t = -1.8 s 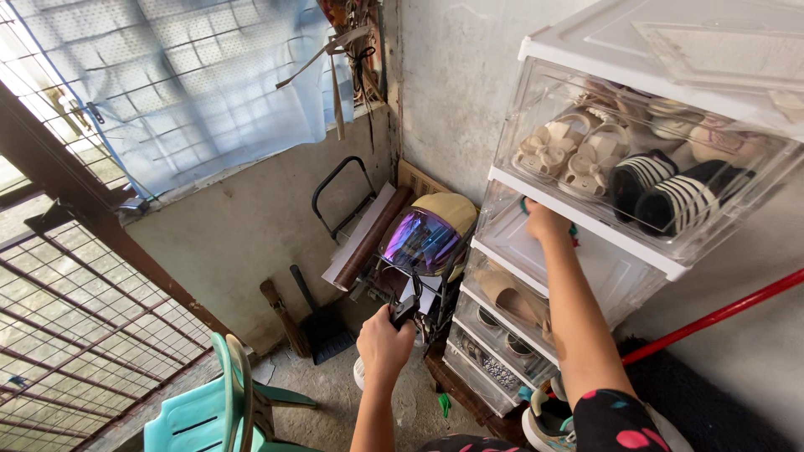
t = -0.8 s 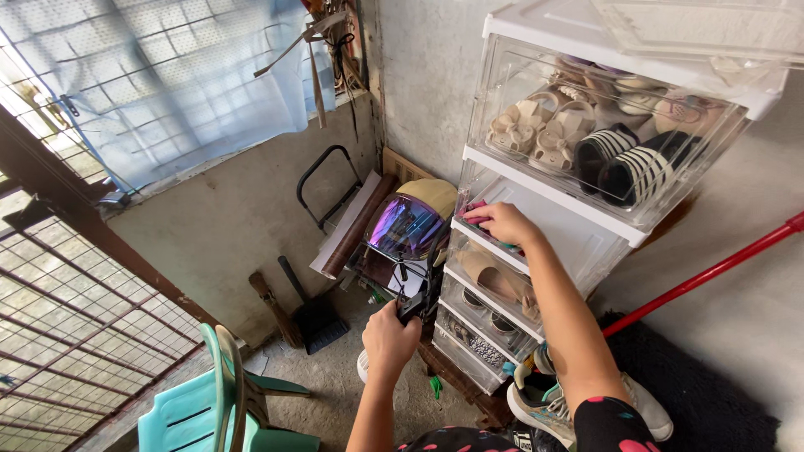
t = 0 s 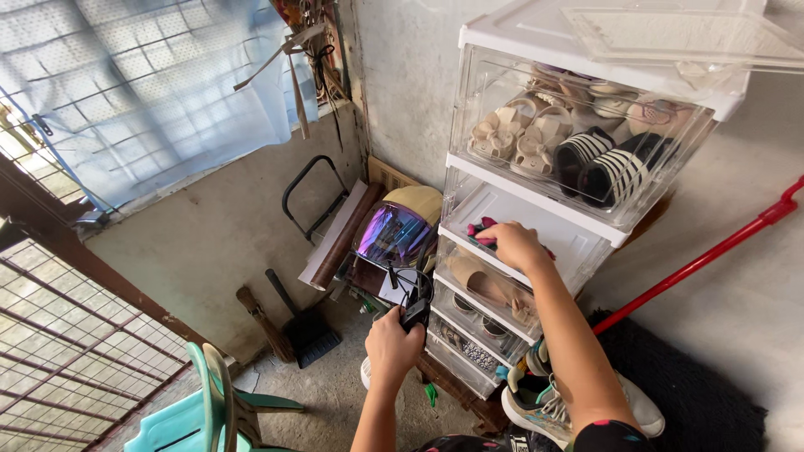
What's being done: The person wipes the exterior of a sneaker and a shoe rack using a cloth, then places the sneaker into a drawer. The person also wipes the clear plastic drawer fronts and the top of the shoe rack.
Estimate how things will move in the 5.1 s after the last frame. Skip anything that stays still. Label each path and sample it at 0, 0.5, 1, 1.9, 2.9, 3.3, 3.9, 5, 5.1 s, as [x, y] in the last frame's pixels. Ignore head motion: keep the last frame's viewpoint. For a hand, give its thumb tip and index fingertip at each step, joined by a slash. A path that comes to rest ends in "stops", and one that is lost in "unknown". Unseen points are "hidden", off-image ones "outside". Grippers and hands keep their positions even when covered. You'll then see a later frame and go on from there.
pink and teal cloth: [487, 234] [470, 217] [516, 250] [567, 246] [513, 211] [545, 233] hidden [392, 310] [425, 308]
white light bulb with black cord: [392, 342] [392, 341] [379, 346] [389, 347] [384, 335] [391, 300] [343, 305] [389, 353] [387, 339]
left hand: [415, 324]/[407, 323] [415, 323]/[408, 325] [401, 325]/[394, 326] [413, 330]/[405, 331] [405, 318]/[398, 319] [398, 299]/[395, 295] [351, 307]/[349, 310] [392, 313]/[394, 300] [390, 310]/[390, 307]
right hand: [495, 247]/[476, 237] [473, 239]/[451, 226] [529, 259]/[517, 250] [536, 236]/[556, 216] [522, 231]/[513, 204] [547, 198]/[549, 182] [527, 162]/[531, 146] [421, 319]/[388, 313] [445, 307]/[415, 303]

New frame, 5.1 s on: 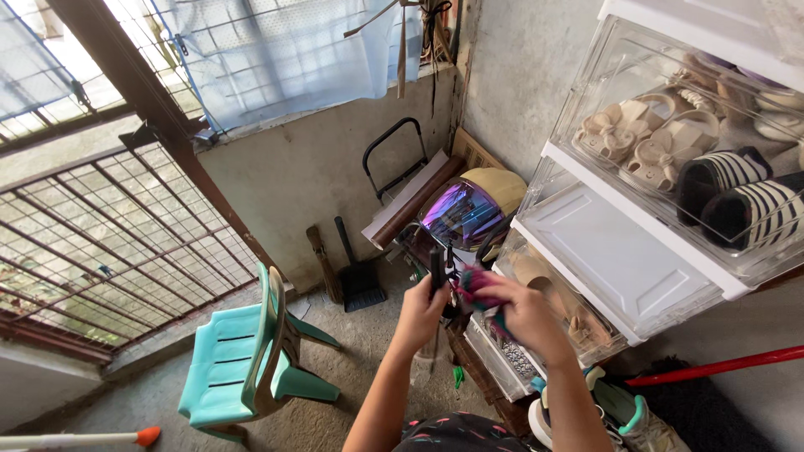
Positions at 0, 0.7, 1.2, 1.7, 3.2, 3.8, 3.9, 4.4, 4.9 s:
pink and teal cloth: [484, 295] [506, 274] [514, 304] [465, 287] [514, 306] [540, 316] [561, 318] [645, 357] [706, 379]
white light bulb with black cord: [436, 314] [444, 297] [435, 306] [446, 323] [467, 272] [493, 299] [497, 300] [490, 248] [580, 216]
left hand: [446, 287]/[447, 283] [427, 278]/[436, 266] [419, 284]/[426, 284] [416, 271]/[426, 271] [461, 258]/[464, 267] [458, 247]/[467, 250] [474, 247]/[482, 251] [541, 259]/[557, 250] [634, 242]/[636, 239]
right hand: [504, 300]/[475, 287] [510, 282]/[505, 253] [529, 307]/[502, 281] [474, 288]/[462, 267] [511, 360]/[508, 330] [558, 311]/[540, 296] [579, 323]/[575, 303] [644, 373]/[646, 350] [699, 403]/[700, 380]

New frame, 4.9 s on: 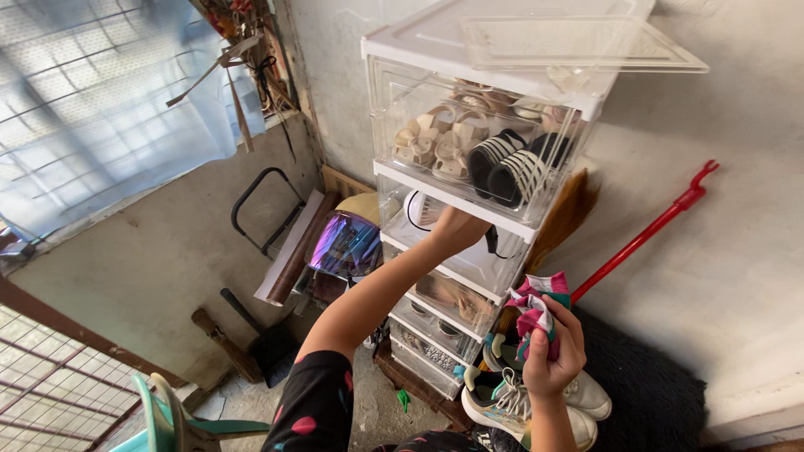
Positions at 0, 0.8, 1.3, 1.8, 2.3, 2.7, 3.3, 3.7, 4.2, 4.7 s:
pink and teal cloth: [538, 309] [550, 295] [580, 300] [584, 315] [584, 366] [584, 370] [572, 417] [606, 450] outside [534, 407]
white light bulb with black cord: [433, 213] [468, 230] hidden hidden hidden hidden hidden hidden hidden hidden
white sneaker with teal tongue: [580, 389] [580, 389] [580, 389] [580, 389] [580, 389] [580, 389] [559, 368] [555, 370] [498, 374] [268, 357]
white sneaker with teal tongue: [518, 407] [518, 407] [518, 407] [518, 407] [518, 407] [518, 407] [539, 417] [536, 422] [521, 448] [420, 406]
left hand: [479, 221]/[479, 218] [488, 255]/[455, 212] [515, 220]/[515, 201] [501, 197]/[501, 184] [466, 293]/[469, 294] [500, 375]/[512, 364] [512, 369]/[508, 364] [511, 380]/[508, 379] [456, 380]/[458, 382] [341, 356]/[352, 328]
right hand: [537, 329]/[537, 311] [547, 306]/[548, 292] [580, 313]/[585, 298] [589, 313]/[598, 314] [535, 370]/[522, 343] [537, 369]/[531, 353] [526, 436]/[500, 388] [547, 446]/[539, 426] outside/[530, 444] [478, 428]/[447, 403]

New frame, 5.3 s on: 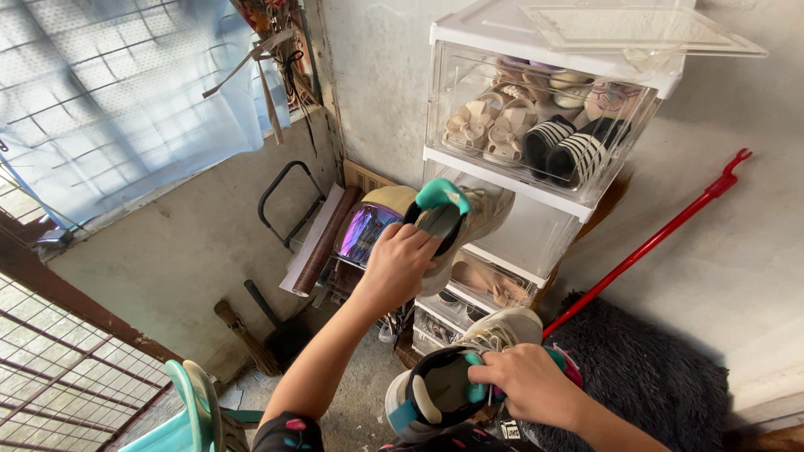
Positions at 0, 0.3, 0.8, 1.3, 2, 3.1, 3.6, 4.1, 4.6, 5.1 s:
pink and teal cloth: [564, 367] [570, 365] [588, 367] [587, 364] [608, 371] [632, 392] [551, 390] [404, 328] [402, 332] [451, 361]
white sneaker with teal tongue: [455, 221] [469, 199] [487, 202] [479, 192] [481, 189] [455, 230] [398, 276] [330, 312] [268, 321] [365, 287]
white sneaker with teal tongue: [462, 374] [476, 372] [494, 367] [494, 362] [506, 364] [578, 380] [590, 381] stops
left hand: [433, 263]/[438, 240] [468, 227]/[475, 206] [491, 242]/[469, 194] [480, 211]/[460, 196] [485, 207]/[478, 179] [394, 280]/[353, 268] [349, 323]/[299, 315] [306, 359]/[246, 367] [277, 366]/[219, 382] [356, 343]/[315, 335]
right hand: [508, 390]/[483, 381] [511, 389]/[490, 386] [533, 391]/[504, 380] [532, 383]/[506, 377] [555, 384]/[524, 376] [574, 377]/[571, 378] [532, 387]/[516, 370] [386, 321]/[375, 292] [393, 326]/[363, 293] [434, 357]/[422, 346]

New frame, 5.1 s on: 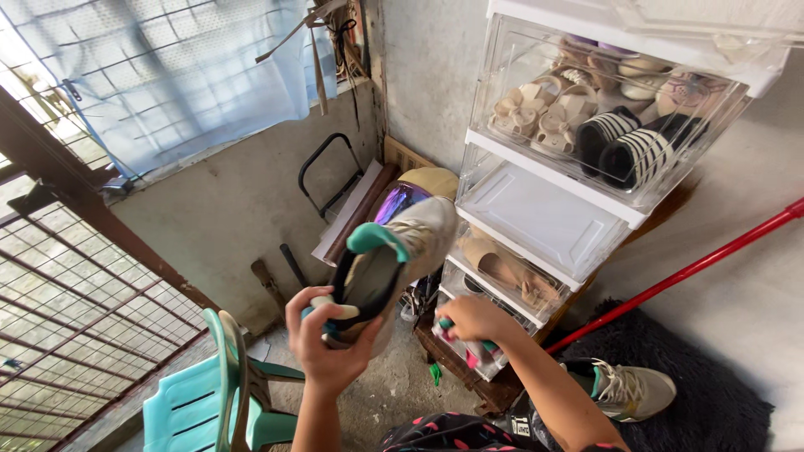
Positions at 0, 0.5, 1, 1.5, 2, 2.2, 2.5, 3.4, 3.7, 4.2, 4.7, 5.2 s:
pink and teal cloth: [470, 348] [515, 376] [553, 387] [557, 389] [566, 385] [569, 393] [549, 402] [524, 397] [576, 358] [590, 285] [590, 265] [585, 321]
white sneaker with teal tongue: [389, 264] [501, 218] [510, 210] [502, 204] [510, 189] stops
white sneaker with teal tongue: [613, 389] [613, 389] [613, 389] [613, 389] [613, 389] [613, 389] [602, 388] [498, 345] [505, 289] [537, 232] [551, 212] [554, 226]
left hand: [376, 318]/[336, 305] [492, 259]/[469, 243] [511, 237]/[492, 217] [502, 230]/[486, 213] [527, 186]/[509, 162] [526, 190]/[512, 159] [514, 201]/[495, 163] [445, 413]/[481, 316] [441, 371]/[469, 295] [494, 290]/[495, 230] [525, 242]/[530, 194] [516, 252]/[522, 245]
right hand: [452, 340]/[442, 328] [495, 371]/[484, 348] [525, 374]/[517, 350] [532, 373]/[524, 353] [552, 372]/[542, 353] [543, 376]/[548, 361] [532, 390]/[543, 358] [511, 414]/[507, 369] [465, 372]/[460, 350] [498, 271]/[496, 256] [531, 235]/[531, 230] [568, 304]/[572, 302]

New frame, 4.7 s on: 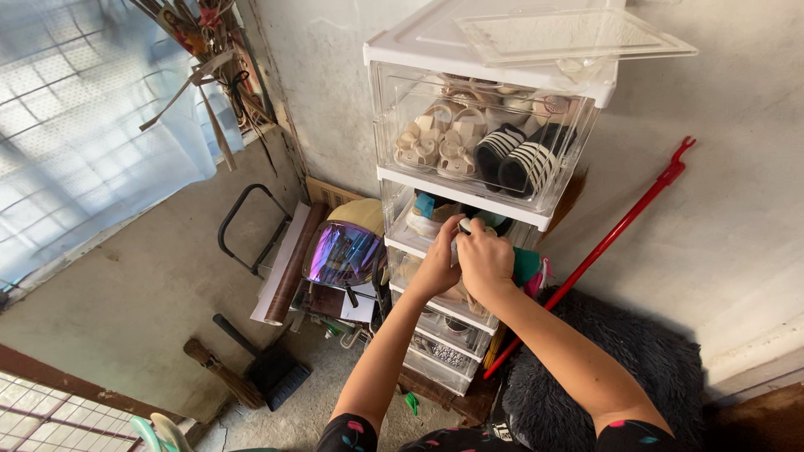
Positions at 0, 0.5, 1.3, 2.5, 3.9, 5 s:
pink and teal cloth: [529, 269] [537, 324] [507, 349] [503, 340] [473, 350] [441, 400]
clear plastic drawer front: [447, 290] [447, 290] [445, 283] [447, 284] [449, 285] [417, 319]
left hand: [467, 259]/[461, 213] [460, 272]/[464, 264] [488, 308]/[485, 297] [498, 312]/[481, 301] [477, 317]/[475, 309] [424, 271]/[387, 248]
right hand: [471, 252]/[469, 247] [517, 311]/[521, 308] [507, 315]/[506, 307] [510, 313]/[511, 311] [474, 330]/[479, 330] [426, 387]/[434, 356]

